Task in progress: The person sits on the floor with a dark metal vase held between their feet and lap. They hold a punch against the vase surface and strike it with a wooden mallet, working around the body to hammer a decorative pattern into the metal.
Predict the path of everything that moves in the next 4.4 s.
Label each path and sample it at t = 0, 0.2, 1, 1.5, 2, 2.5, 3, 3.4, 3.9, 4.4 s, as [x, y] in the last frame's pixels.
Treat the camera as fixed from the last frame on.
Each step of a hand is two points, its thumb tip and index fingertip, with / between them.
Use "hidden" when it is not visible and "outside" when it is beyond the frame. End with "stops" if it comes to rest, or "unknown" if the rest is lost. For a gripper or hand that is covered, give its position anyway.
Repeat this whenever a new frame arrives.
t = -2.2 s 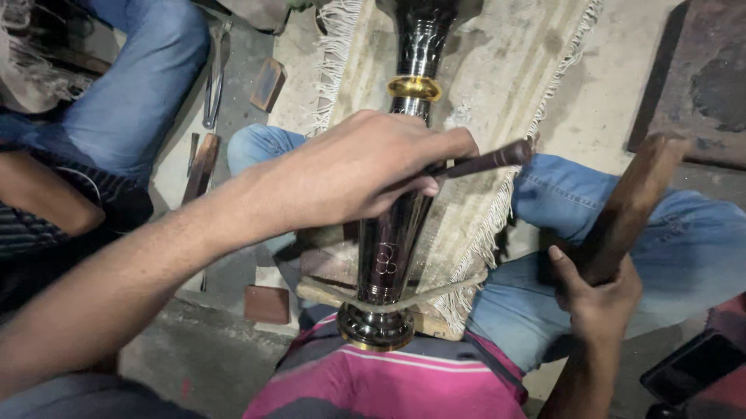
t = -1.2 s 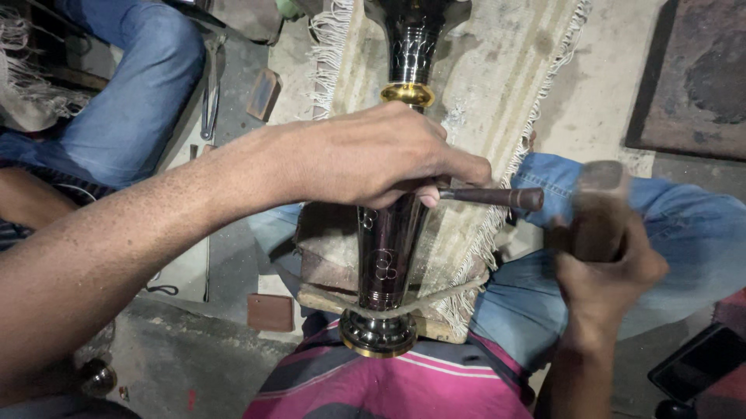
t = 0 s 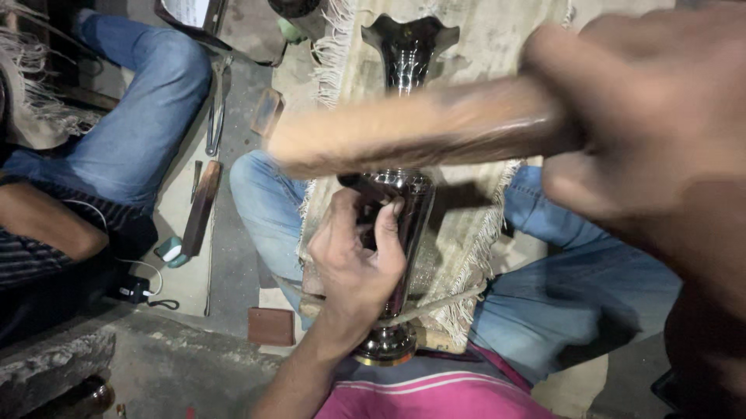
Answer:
wooden mallet stick: [449, 126] [553, 129] [661, 236] [573, 232] [626, 287] [614, 286] [645, 247] [646, 180] [476, 79] [486, 106]
dark metal punch: [368, 190] [361, 173] [470, 181] [487, 205] [477, 232] [467, 242] [453, 219] [430, 191] [354, 181] [349, 177]
left hand: [389, 203]/[374, 191] [388, 195]/[375, 176] [420, 202]/[455, 176] [423, 199]/[476, 187] [430, 205]/[474, 209] [417, 205]/[466, 214] [399, 210]/[446, 198] [395, 215]/[408, 188] [366, 199]/[360, 184] [372, 206]/[355, 176]
right hand: [573, 160]/[557, 91] [600, 181]/[608, 123] [599, 227]/[639, 217] [542, 249]/[565, 232] [537, 259]/[568, 258] [537, 249]/[573, 246] [566, 233]/[607, 225] [571, 198]/[596, 180] [565, 145]/[555, 98] [573, 159]/[550, 96]

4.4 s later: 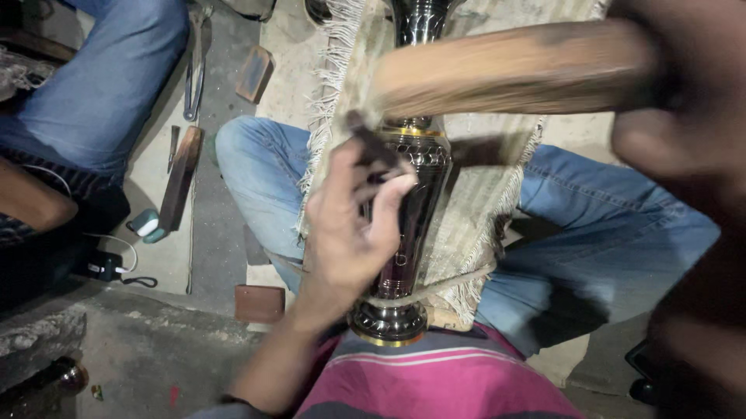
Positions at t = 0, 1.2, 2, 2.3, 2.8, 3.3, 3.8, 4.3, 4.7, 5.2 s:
wooden mallet stick: [530, 72] [655, 241] [644, 269] [667, 205] [696, 132] [699, 128] [454, 93] [446, 93] [642, 89] [676, 202]
dark metal punch: [377, 147] [495, 198] [484, 231] [483, 208] [452, 167] [442, 168] [377, 176] [364, 169] [460, 170] [481, 189]
left hand: [401, 180]/[383, 145] [425, 177]/[504, 175] [449, 212]/[489, 202] [415, 182]/[479, 183] [415, 195]/[432, 161] [407, 194]/[429, 164] [384, 186]/[380, 178] [380, 182]/[368, 160] [426, 204]/[452, 158] [428, 201]/[468, 177]
right hand: [621, 135]/[607, 63] [570, 212]/[626, 197] [570, 221]/[631, 210] [585, 190]/[626, 172] [621, 162]/[659, 132] [597, 164]/[616, 156] [524, 111]/[503, 23] [550, 118]/[519, 62] [530, 144]/[555, 121] [593, 185]/[623, 175]

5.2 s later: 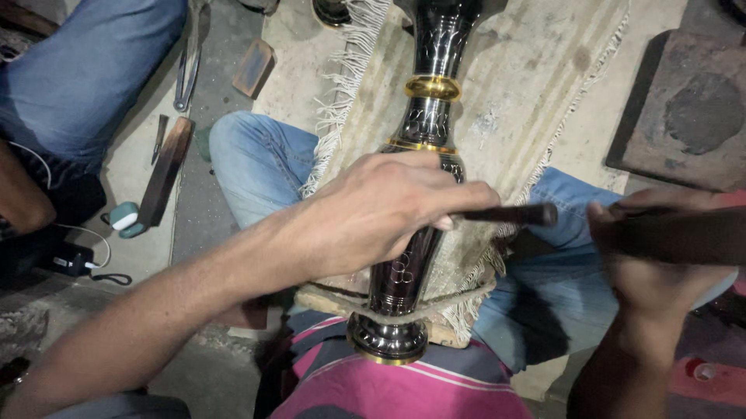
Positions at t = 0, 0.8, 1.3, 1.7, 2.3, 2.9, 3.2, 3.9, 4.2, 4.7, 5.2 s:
wooden mallet stick: [682, 236] [618, 262] [673, 114] [451, 116] [391, 155] [666, 123] [680, 214] [653, 265] [617, 208] [630, 195] [684, 177]
dark metal punch: [504, 214] [486, 239] [451, 198] [381, 195] [370, 212] [462, 193] [489, 219] [449, 168] [457, 195] [476, 210] [473, 217]
left hand: [446, 222]/[491, 201] [427, 215]/[486, 221] [418, 221]/[434, 190] [392, 216]/[394, 206] [403, 216]/[385, 212] [434, 228]/[448, 181] [445, 233]/[481, 201] [427, 203]/[445, 155] [427, 231]/[434, 188] [443, 234]/[467, 199] [437, 240]/[460, 206]
right hand: [600, 212]/[632, 206] [589, 234]/[651, 230] [616, 194]/[613, 165] [555, 167]/[549, 110] [527, 165]/[493, 85] [600, 202]/[622, 138] [604, 234]/[634, 190] [551, 250]/[600, 240] [500, 222]/[530, 206] [588, 228]/[619, 215] [600, 226]/[596, 206]

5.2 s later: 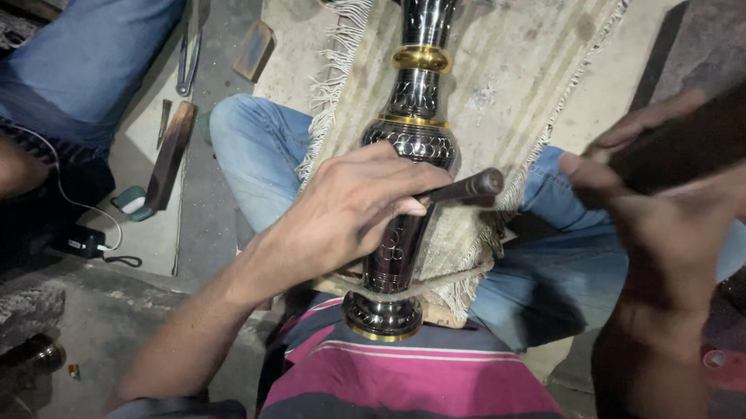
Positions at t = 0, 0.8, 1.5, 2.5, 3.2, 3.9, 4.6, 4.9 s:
wooden mallet stick: [682, 145] [408, 96] [378, 157] [609, 100] [686, 108] [654, 250] [575, 247] [636, 254]
dark metal punch: [460, 190] [387, 183] [370, 209] [407, 170] [433, 177] [492, 219] [483, 240] [407, 165]
left hand: [424, 213]/[447, 178] [390, 200]/[389, 186] [384, 211]/[382, 210] [412, 199]/[402, 162] [417, 208]/[418, 169] [432, 213]/[476, 198] [410, 203]/[472, 218] [395, 203]/[402, 159]
right hand: [594, 199]/[590, 179] [528, 144]/[521, 69] [531, 152]/[522, 93] [505, 168]/[531, 142] [620, 173]/[602, 140] [562, 230]/[603, 225] [526, 257]/[550, 265] [517, 244]/[553, 228]

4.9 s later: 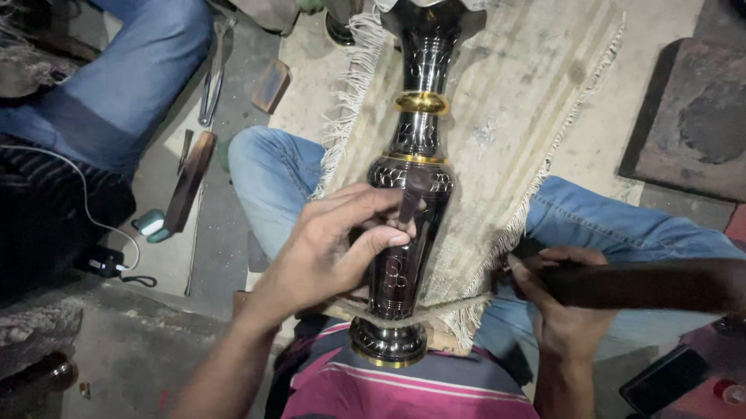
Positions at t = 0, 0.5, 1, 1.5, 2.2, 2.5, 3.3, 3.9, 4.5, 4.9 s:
wooden mallet stick: [635, 286] [603, 192] [633, 237] [661, 252] [521, 123] [434, 216] [538, 169] [658, 256] [633, 324] [498, 195]
dark metal punch: [410, 201] [445, 219] [458, 225] [458, 237] [408, 226] [387, 248] [438, 223] [477, 239] [491, 286] [333, 104]
left hand: [399, 236]/[406, 195] [424, 248]/[433, 210] [429, 249]/[447, 210] [429, 258]/[445, 225] [402, 247]/[397, 227] [393, 254]/[388, 245] [418, 251]/[423, 219] [430, 253]/[457, 229] [424, 261]/[474, 260] [377, 121]/[362, 100]
right hand: [519, 274]/[554, 259] [527, 250]/[551, 224] [600, 242]/[689, 213] [585, 236]/[652, 194] [568, 230]/[502, 186] [519, 238]/[459, 182] [604, 227]/[619, 180] [580, 253]/[638, 226] [552, 297]/[634, 284] [462, 250]/[490, 204]

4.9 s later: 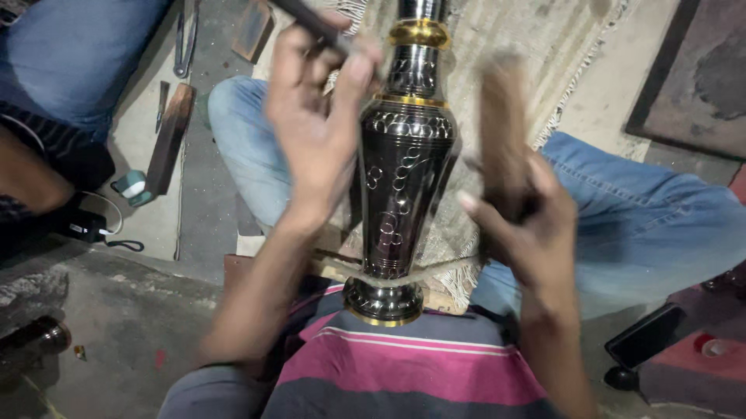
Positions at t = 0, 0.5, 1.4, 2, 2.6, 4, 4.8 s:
wooden mallet stick: [505, 145] [489, 108] [662, 186] [680, 233] [682, 186] [313, 186] [665, 161]
dark metal punch: [321, 29] [374, 20] [453, 182] [462, 195] [457, 199] hidden [433, 185]
left hand: [373, 52]/[355, 26] [393, 25]/[383, 1] [423, 214]/[439, 168] [419, 215]/[447, 182] [413, 213]/[437, 181] [383, 225]/[383, 218] [417, 213]/[418, 180]
right hand: [464, 206]/[495, 156] [440, 189]/[475, 140] [590, 224]/[671, 183] [617, 228]/[654, 201] [616, 235]/[637, 158] [513, 161]/[499, 93] [571, 208]/[613, 174]

